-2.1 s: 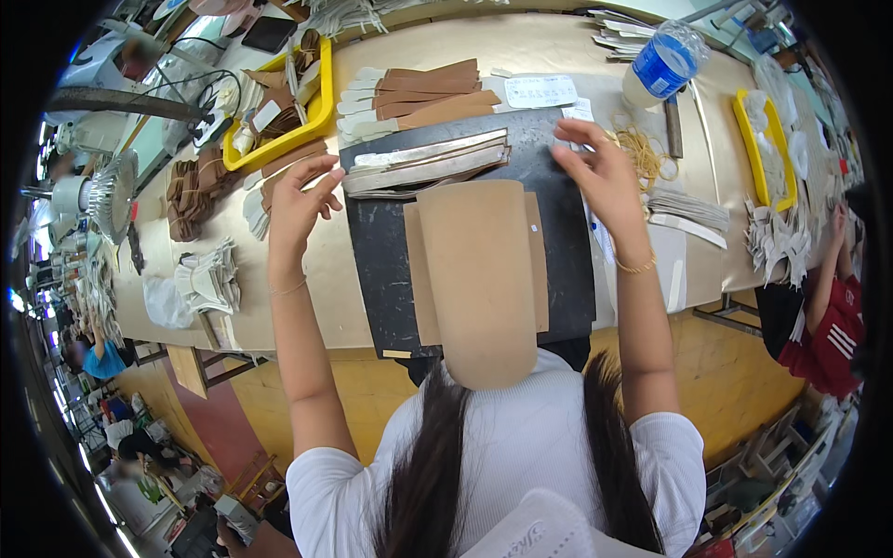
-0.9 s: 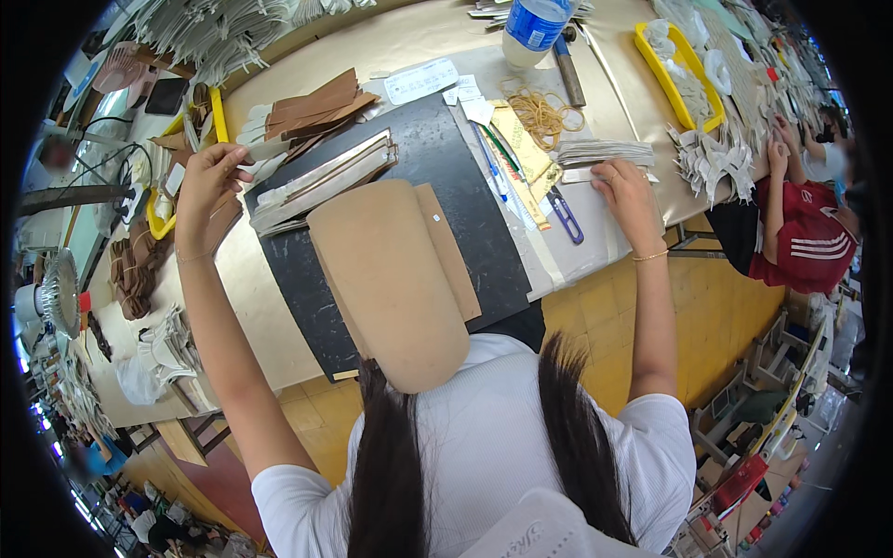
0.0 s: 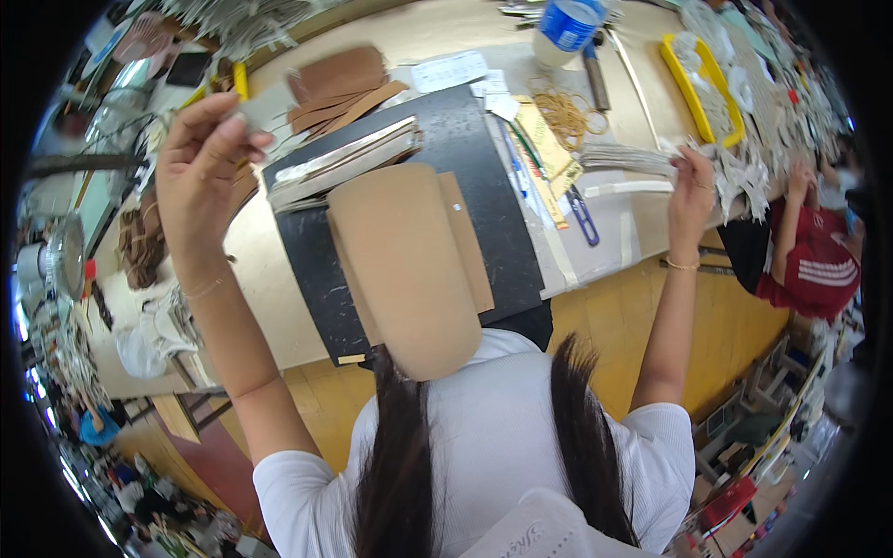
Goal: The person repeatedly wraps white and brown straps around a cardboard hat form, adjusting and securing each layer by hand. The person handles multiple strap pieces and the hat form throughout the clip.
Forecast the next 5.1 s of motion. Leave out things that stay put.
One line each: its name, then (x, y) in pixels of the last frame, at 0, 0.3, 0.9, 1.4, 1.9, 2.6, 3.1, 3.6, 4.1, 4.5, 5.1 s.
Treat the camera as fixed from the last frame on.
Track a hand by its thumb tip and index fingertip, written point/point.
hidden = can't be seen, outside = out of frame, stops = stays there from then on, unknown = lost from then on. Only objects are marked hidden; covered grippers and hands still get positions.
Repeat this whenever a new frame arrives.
brown strap with white tab: (318, 84) (463, 281) (406, 295) (408, 294) (411, 293) (425, 290) (423, 291) (424, 299) (416, 308) stops
white lining strip: (645, 158) (630, 130) (412, 308) (413, 307) (415, 307) (428, 303) (423, 305) (424, 310) (419, 318) stops
left hand: (228, 127)/(233, 101) (346, 286)/(351, 265) (325, 296)/(368, 299) (359, 322)/(368, 296) (358, 318)/(367, 295) (362, 309)/(357, 288) (358, 305)/(343, 279) (334, 314)/(316, 284) (341, 307)/(321, 276) stops
right hand: (684, 165)/(680, 148) (648, 163)/(645, 152) (425, 300)/(439, 296) (422, 299)/(439, 294) (422, 301)/(439, 296) (439, 298)/(456, 288) (442, 301)/(466, 285) (486, 292)/(498, 283) (464, 282)/(475, 281) (460, 276)/(467, 274) (458, 277)/(463, 274)

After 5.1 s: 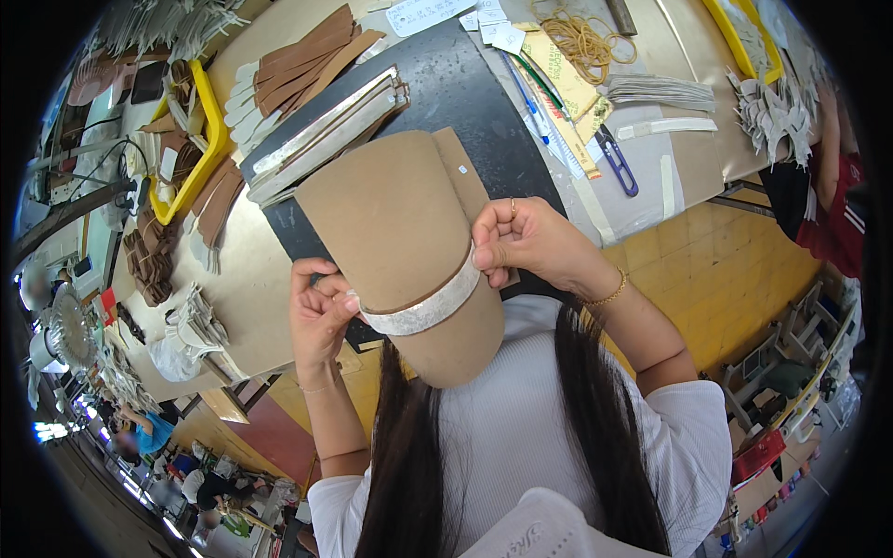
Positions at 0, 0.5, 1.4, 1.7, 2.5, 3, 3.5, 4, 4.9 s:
brown strap with white tab: (430, 293) (427, 265) (426, 273) (434, 266) (318, 137) hidden hidden hidden hidden
white lining strip: (433, 310) (432, 284) (430, 291) (438, 282) (328, 156) hidden hidden hidden hidden
brown strap with white tab: hidden hidden hidden hidden hidden hidden hidden (296, 63) (433, 245)
left hand: (352, 296)/(326, 262) (350, 311)/(326, 281) (359, 300)/(329, 268) (358, 299)/(335, 269) (234, 232)/(235, 206) (232, 149)/(232, 146) (258, 131)/(249, 127) (237, 95)/(245, 77) (298, 286)/(299, 237)
right hand: (472, 254)/(479, 248) (508, 301)/(491, 228) (487, 326)/(474, 212) (562, 217)/(525, 145) (431, 68)/(424, 10) (493, 63)/(483, 45) (683, 106)/(678, 91) (673, 123)/(671, 109) (683, 119)/(689, 82)

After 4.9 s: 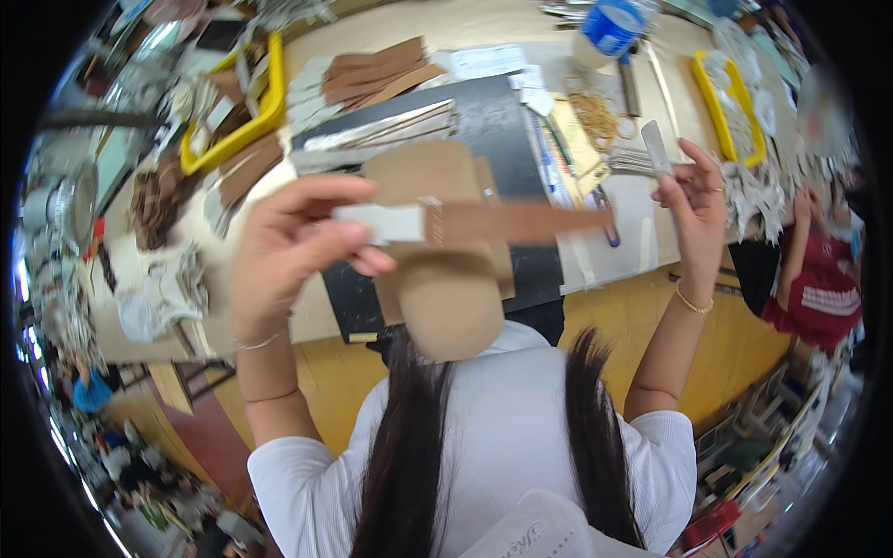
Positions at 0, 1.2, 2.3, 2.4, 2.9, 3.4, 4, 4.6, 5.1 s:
brown strap with white tab: (477, 222) (434, 279) (455, 285) (456, 286) (453, 282) (450, 291) (439, 299) (440, 299) (451, 280)
white lining strip: (657, 151) (436, 295) (451, 301) (451, 300) (451, 295) (455, 299) (444, 309) (439, 313) (454, 294)
left hand: (357, 226)/(368, 190) (386, 305)/(396, 274) (377, 300)/(387, 277) (379, 297)/(388, 274) (380, 283)/(374, 252) (354, 289)/(338, 249) (363, 283)/(344, 241) (364, 282)/(344, 242) (374, 293)/(355, 257)
right hand: (664, 178)/(672, 151) (441, 289)/(460, 287) (480, 299)/(497, 288) (480, 296)/(498, 287) (471, 290)/(492, 280) (518, 288)/(531, 281) (487, 273)/(498, 275) (489, 259)/(491, 269) (569, 255)/(563, 238)

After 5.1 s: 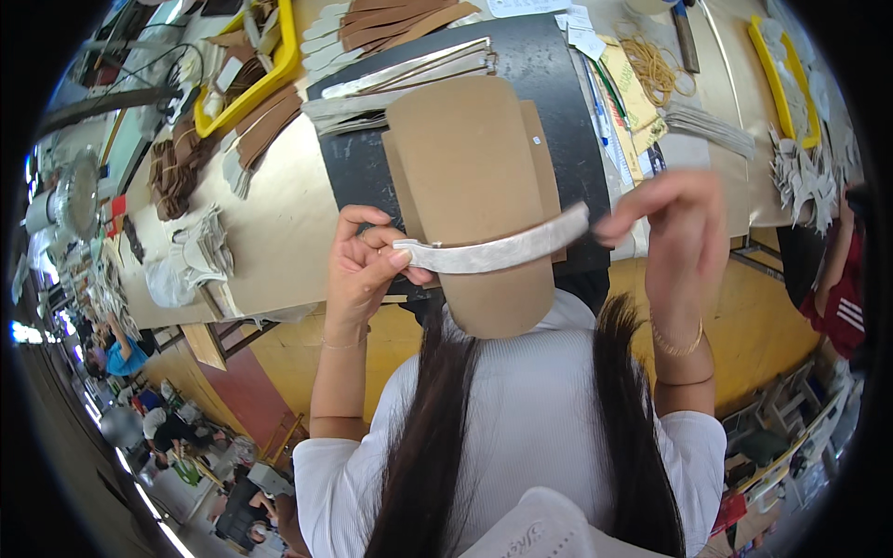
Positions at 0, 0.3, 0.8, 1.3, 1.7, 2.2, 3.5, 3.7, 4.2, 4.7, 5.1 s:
brown strap with white tab: (491, 239) (517, 216) (477, 240) (494, 271) (490, 256) (379, 50) hidden hidden hidden hidden hidden
white lining strip: (494, 255) (522, 231) (479, 256) (494, 255) (488, 238) (387, 63) hidden hidden hidden hidden hidden
brown strap with white tab: hidden hidden hidden hidden hidden hidden (269, 123) (256, 124) (328, 145) (497, 215) (489, 220)
left hand: (403, 252)/(382, 212) (401, 263)/(369, 227) (406, 259)/(381, 219) (383, 253)/(383, 233) (367, 236)/(365, 215) (293, 102)/(298, 87) (247, 157)/(244, 167) (238, 150)/(244, 156) (164, 145)/(174, 114) (418, 217)/(419, 195) (410, 223)/(411, 201)
right hand: (635, 228)/(626, 205) (458, 364)/(436, 295) (548, 310)/(543, 213) (698, 169)/(619, 125) (721, 157)/(650, 77) (502, 24)/outside (736, 552)/outside (749, 541)/outside (714, 541)/outside (762, 216)/(774, 214) (689, 138)/(695, 133)

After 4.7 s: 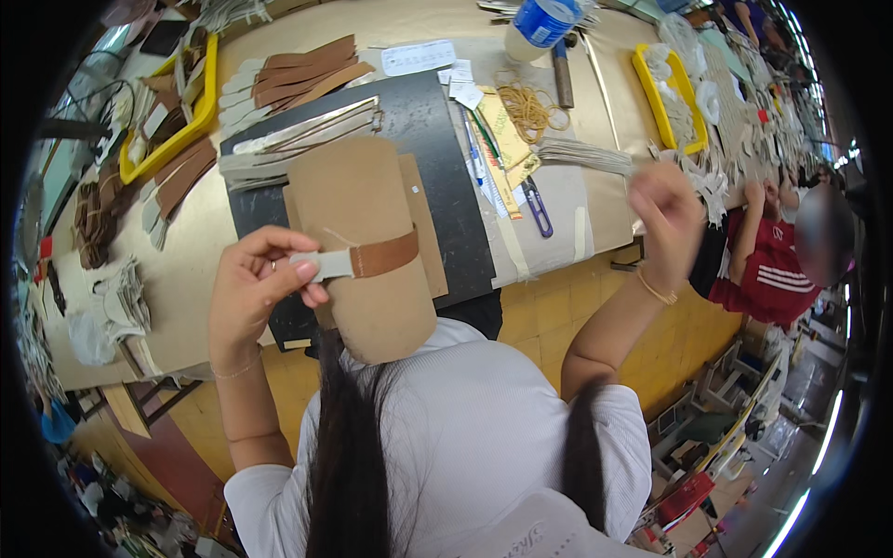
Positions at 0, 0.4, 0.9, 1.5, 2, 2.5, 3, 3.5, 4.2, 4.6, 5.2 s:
white lining strip: hidden hidden (556, 154) (562, 141) (503, 169) (548, 204) (539, 192) stops
white lining strip: hidden hidden hidden hidden hidden hidden hidden (569, 152) (563, 146) (397, 253) (349, 277)
left hand: (308, 267)/(308, 247) (302, 273)/(303, 254) (304, 276)/(306, 255) (300, 282)/(304, 256) (275, 260)/(311, 259) (295, 274)/(308, 270) (296, 276)/(303, 273) unknown
right hand: (624, 215)/(636, 210) (558, 165)/(563, 159) (566, 161)/(572, 158) (590, 147)/(583, 132) (564, 160)/(552, 152) (559, 198)/(563, 200) (563, 168)/(565, 159) (561, 167)/(563, 160) (588, 159)/(586, 149) (415, 242)/(427, 233) (349, 268)/(373, 262)

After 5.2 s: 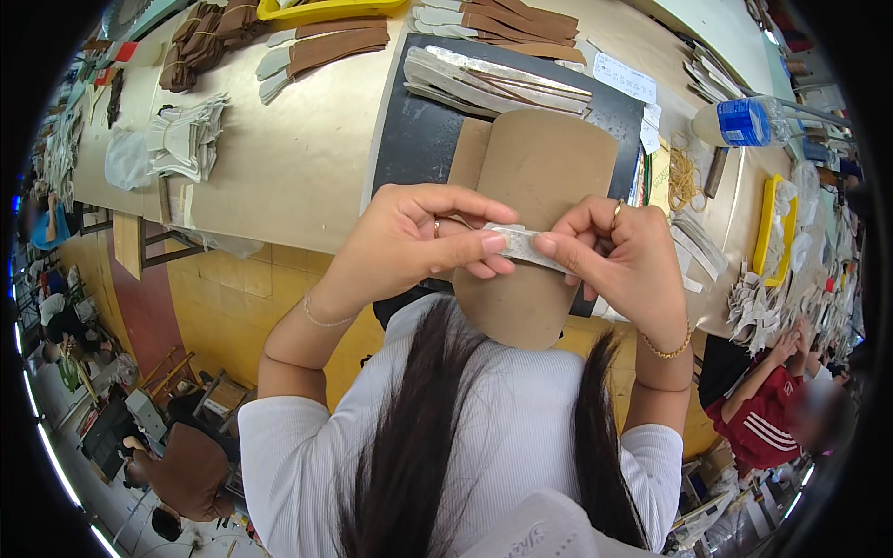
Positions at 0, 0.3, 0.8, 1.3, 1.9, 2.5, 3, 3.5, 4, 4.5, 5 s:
brown strap with white tab: hidden hidden hidden (564, 247) (555, 244) (557, 244) (547, 244) (536, 245) (522, 246) (521, 245) (511, 245)
white lining strip: (537, 250) (536, 249) (535, 250) (559, 263) (548, 259) (550, 259) (542, 257) (538, 258) (537, 261) (533, 260) (527, 265)
left hand: (495, 235)/(508, 215) (491, 241)/(507, 215) (491, 247)/(508, 216) (480, 237)/(488, 208) (472, 237)/(479, 202) (474, 236)/(483, 198) (469, 234)/(473, 187) (429, 220)/(431, 169) (420, 217)/(421, 165) (417, 223)/(407, 160) (407, 229)/(387, 162)
right hand: (542, 241)/(560, 248) (541, 241)/(559, 247) (541, 241)/(557, 247) (571, 274)/(591, 269) (568, 262)/(588, 269) (571, 259)/(594, 272) (564, 259)/(592, 268) (593, 276)/(606, 278) (594, 275)/(606, 278) (606, 274)/(614, 285) (607, 278)/(622, 294)

